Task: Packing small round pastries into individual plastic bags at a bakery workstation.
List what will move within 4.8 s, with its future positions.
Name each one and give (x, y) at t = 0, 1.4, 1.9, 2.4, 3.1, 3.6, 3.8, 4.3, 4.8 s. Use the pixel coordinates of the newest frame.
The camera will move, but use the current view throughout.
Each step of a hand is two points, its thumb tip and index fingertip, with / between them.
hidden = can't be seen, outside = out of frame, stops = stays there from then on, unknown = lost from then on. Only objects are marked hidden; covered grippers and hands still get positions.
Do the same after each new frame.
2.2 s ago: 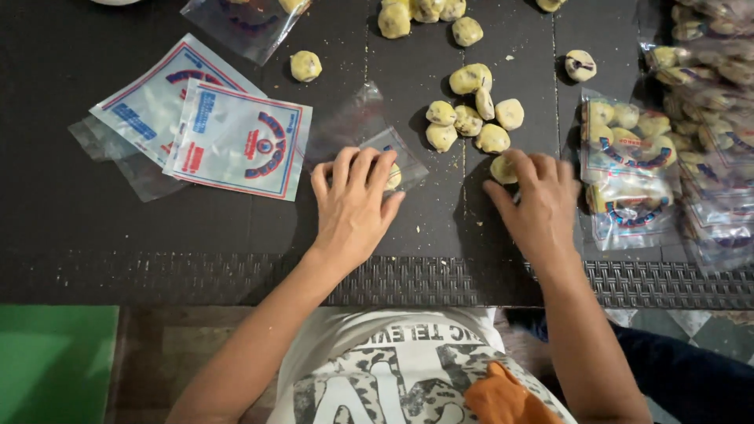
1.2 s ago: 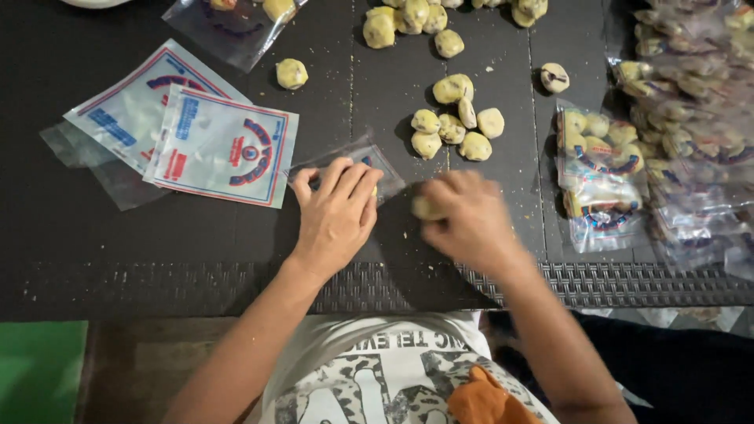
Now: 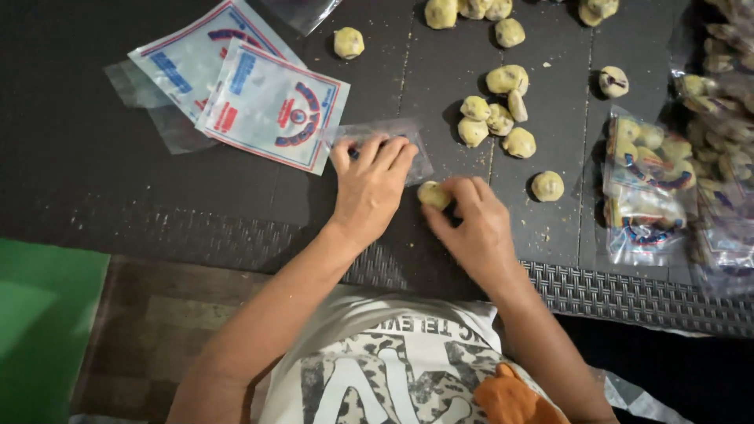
clear printed plastic bag: (377, 153) (406, 154) (409, 148) (407, 142) (384, 132) (382, 139) (380, 138) (366, 127) (390, 138)
white bag with red and blue print: (275, 107) (275, 107) (275, 107) (275, 107) (275, 107) (287, 82) (285, 80) (283, 87) (283, 87)
round yellow pastry: (434, 196) hidden (439, 159) (437, 156) (413, 131) (416, 109) (413, 109) (414, 105) (416, 102)
round yellow pastry: hidden hidden (407, 159) (405, 154) (383, 128) (384, 111) stops
left hand: (408, 156)/(413, 149) (432, 177)/(449, 155) (380, 183)/(389, 139) (381, 169)/(380, 161) (351, 159)/(357, 151) (338, 171)/(354, 132) (340, 174)/(352, 132) (341, 168)/(350, 154) (384, 179)/(399, 159)
right hand: (424, 205)/(444, 191) (440, 215)/(443, 216) (434, 191)/(441, 182) (433, 188)/(435, 182) (413, 177)/(411, 160) (408, 181)/(413, 124) (408, 181)/(411, 130) (343, 130)/(350, 107) (458, 124)/(463, 127)

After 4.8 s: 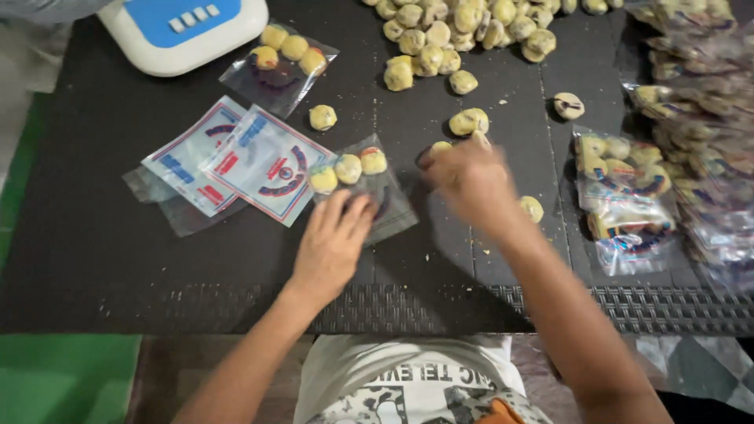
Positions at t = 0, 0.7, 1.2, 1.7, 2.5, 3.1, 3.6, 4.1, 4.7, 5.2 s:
clear printed plastic bag: (362, 192) (367, 199) (345, 208) (354, 198) (344, 206) (347, 201) (346, 202) (354, 193) (393, 189) (520, 262)
round yellow pastry: (373, 160) (375, 160) (369, 162) (373, 161) (371, 166) (372, 162) (375, 162) (391, 157) (410, 163) hidden
round yellow pastry: (348, 168) (354, 176) (349, 175) (352, 176) (349, 177) (349, 171) (351, 166) (366, 156) (384, 164) hidden
round yellow pastry: (441, 151) (441, 151) (452, 216) (395, 212) hidden hidden (357, 201) (366, 189) hidden hidden
round yellow pastry: (466, 159) (466, 159) (466, 159) (472, 169) (417, 228) (399, 191) (383, 187) (395, 182) hidden hidden
left hand: (363, 229)/(373, 208) (393, 216)/(393, 187) (387, 211)/(389, 182) (412, 217)/(402, 183) (393, 211)/(394, 197) (392, 212)/(394, 194) (338, 213)/(339, 216) (358, 190)/(361, 174) (365, 225)/(371, 219) (337, 217)/(330, 185)
right hand: (422, 169)/(427, 171) (401, 229)/(394, 211) (450, 222)/(469, 209) (478, 192)/(486, 162) (416, 256)/(437, 231) (398, 211)/(404, 188) (394, 205)/(395, 206) (401, 207)/(401, 211) (386, 239)/(387, 225) (491, 218)/(486, 217)

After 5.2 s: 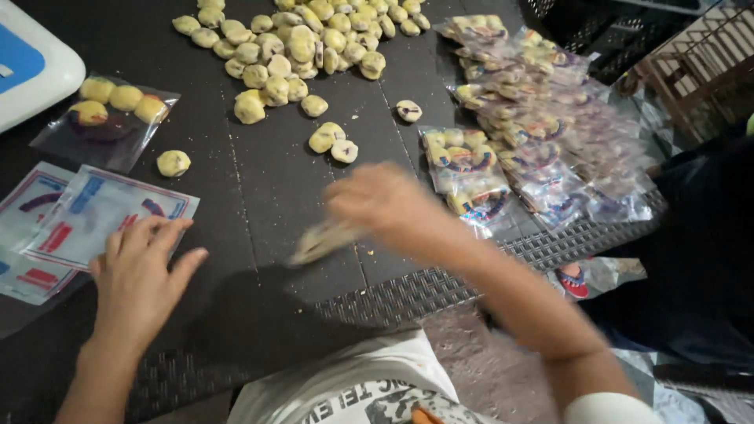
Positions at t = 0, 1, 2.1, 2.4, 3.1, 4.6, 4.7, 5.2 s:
clear printed plastic bag: (328, 238) (458, 156) (458, 145) stops
clear printed plastic bag: hidden hidden (216, 186) (274, 169) (228, 241) (239, 208) (238, 206) (227, 210)
pale pastry with purple filling: (344, 151) (344, 151) (344, 151) (344, 151) (344, 151) (329, 176) (314, 221) (263, 226)
left hand: (202, 257)/(188, 226) (146, 246)/(153, 243) (231, 218)/(214, 228) (224, 196)/(225, 205) (218, 290)/(222, 253) (254, 231)/(260, 201) (262, 226)/(262, 201) (263, 227)/(258, 204)
right hand: (340, 215)/(333, 215) (423, 146)/(438, 137) (249, 226)/(248, 225) (268, 196)/(253, 185) (200, 178)/(220, 191) (322, 186)/(337, 180) (302, 220)/(317, 206) (305, 221)/(288, 224)

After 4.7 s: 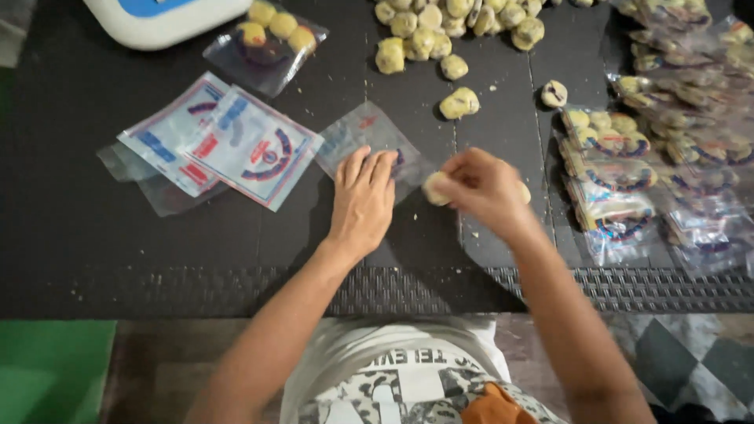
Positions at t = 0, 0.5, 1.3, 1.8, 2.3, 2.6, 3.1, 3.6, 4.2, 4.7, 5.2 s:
clear printed plastic bag: (372, 155) (364, 156) (360, 153) (355, 145) (383, 162) (388, 159) (391, 154) (364, 139) (353, 127) (339, 155) (345, 135)
pale pastry with purple filling: (438, 188) (392, 181) hidden hidden hidden (363, 169) (366, 149) (330, 116) (320, 102) (308, 131) (316, 106)
round yellow pastry: (454, 107) (454, 107) (412, 173) (394, 145) (411, 160) (413, 159) (416, 148) (383, 117) (369, 111) (353, 144) (360, 124)
heap of yellow pastries: (459, 18) (459, 18) (459, 18) (459, 18) (459, 18) (459, 18) (459, 18) (459, 18) outside (447, 22) (440, 21)
left hand: (389, 180)/(396, 155) (392, 181)/(394, 158) (392, 193)/(392, 156) (391, 182)/(391, 162) (391, 184)/(400, 167) (385, 182)/(386, 179) (380, 178)/(391, 170) (345, 166)/(354, 132) (341, 155)/(344, 122) (331, 155)/(331, 150) (339, 145)/(341, 136)
right hand: (429, 185)/(444, 174) (427, 185)/(410, 184) (401, 194)/(429, 171) (400, 157)/(408, 146) (417, 189)/(423, 180) (421, 185)/(424, 181) (421, 187)/(422, 179) (393, 138)/(394, 121) outside outside outside

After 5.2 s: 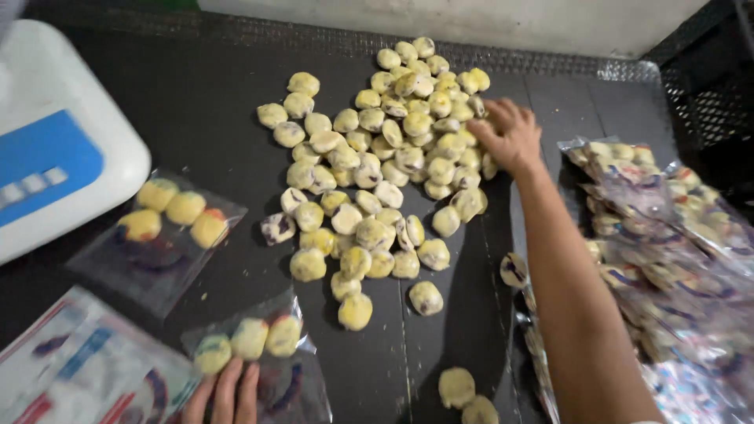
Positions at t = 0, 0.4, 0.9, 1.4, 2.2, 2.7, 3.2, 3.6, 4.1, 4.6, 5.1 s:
clear printed plastic bag: (259, 367) outside outside outside outside outside outside outside outside outside outside
pale pastry with purple filling: (213, 353) outside outside outside outside outside hidden hidden hidden outside outside
round yellow pastry: (283, 336) (266, 401) outside outside outside outside (297, 413) (307, 392) (301, 405) (265, 407) (264, 423)
round yellow pastry: hidden hidden hidden (353, 349) (353, 349) (353, 349) (353, 349) (353, 349) (353, 349) (353, 349) (388, 401)
heap of yellow pastries: (383, 171) (366, 214) (381, 284) stops
left hand: (250, 388)/(254, 368) outside outside outside outside outside outside outside/(276, 414) outside outside outside
right hand: (470, 121)/(484, 98) (428, 221)/(440, 187) (332, 375)/(335, 344) (301, 399)/(307, 381) outside/(299, 421) outside outside/(307, 421) (329, 423)/(315, 413) outside/(308, 408) outside/(282, 398) outside/(388, 411)

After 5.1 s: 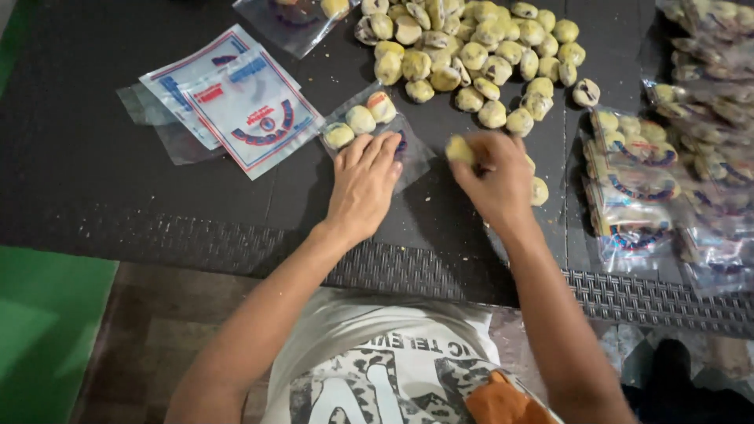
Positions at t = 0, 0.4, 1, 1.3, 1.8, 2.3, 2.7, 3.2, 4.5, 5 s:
clear printed plastic bag: (375, 141) (379, 136) (380, 132) (379, 137) (365, 136) (354, 130) (347, 130) (362, 133) (364, 148) (628, 118)
round yellow pastry: (517, 164) (517, 164) (515, 172) (514, 176) (411, 180) (398, 167) (394, 156) (388, 142) hidden hidden
pale pastry with purple filling: (338, 135) (341, 136) (344, 133) (340, 135) (329, 135) (320, 129) (315, 126) (331, 109) (341, 138) hidden
round yellow pastry: (381, 107) (385, 107) (390, 104) (386, 110) (373, 109) (366, 102) (362, 105) (384, 103) (396, 130) hidden
round yellow pastry: (490, 143) (491, 147) (409, 162) hidden hidden hidden hidden hidden hidden hidden
left hand: (401, 163)/(400, 136) (403, 166)/(404, 135) (408, 168)/(413, 139) (409, 169)/(415, 139) (394, 167)/(403, 147) (378, 169)/(391, 146) (387, 169)/(389, 138) (385, 142)/(391, 119) (335, 167)/(338, 159) (300, 138)/(285, 131)
right hand: (449, 166)/(463, 143) (458, 179)/(461, 154) (465, 183)/(475, 161) (500, 185)/(518, 166) (413, 195)/(424, 160) (390, 178)/(402, 150) (391, 160)/(395, 159) (389, 171)/(395, 174) (359, 177)/(355, 169) (683, 80)/(662, 85)

